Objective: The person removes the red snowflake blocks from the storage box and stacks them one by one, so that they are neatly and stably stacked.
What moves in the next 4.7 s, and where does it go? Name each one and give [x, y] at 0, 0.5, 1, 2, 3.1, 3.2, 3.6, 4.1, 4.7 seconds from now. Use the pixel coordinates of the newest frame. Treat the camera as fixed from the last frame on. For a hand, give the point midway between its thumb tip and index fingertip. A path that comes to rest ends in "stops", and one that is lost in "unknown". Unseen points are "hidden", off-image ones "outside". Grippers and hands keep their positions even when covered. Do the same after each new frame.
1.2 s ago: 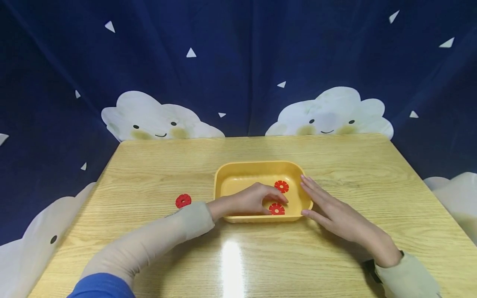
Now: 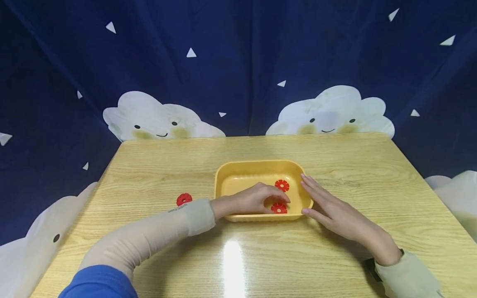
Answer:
red snowflake block: [279, 209] [275, 200] [254, 192] [190, 191] [184, 199] stops
left hand: [285, 210] [280, 199] [258, 192] [194, 191] [187, 197] [189, 195] [208, 191] [238, 184] [275, 181]

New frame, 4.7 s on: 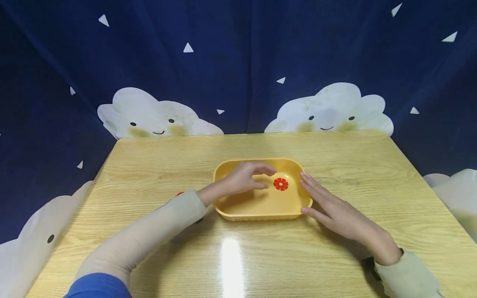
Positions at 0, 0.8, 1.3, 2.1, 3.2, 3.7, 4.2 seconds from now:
red snowflake block: [281, 184] [281, 184] [281, 185] [278, 180] [225, 186] [191, 190] [181, 197]
left hand: [274, 180] [284, 183] [286, 185] [283, 179] [229, 184] [193, 189] [183, 197]

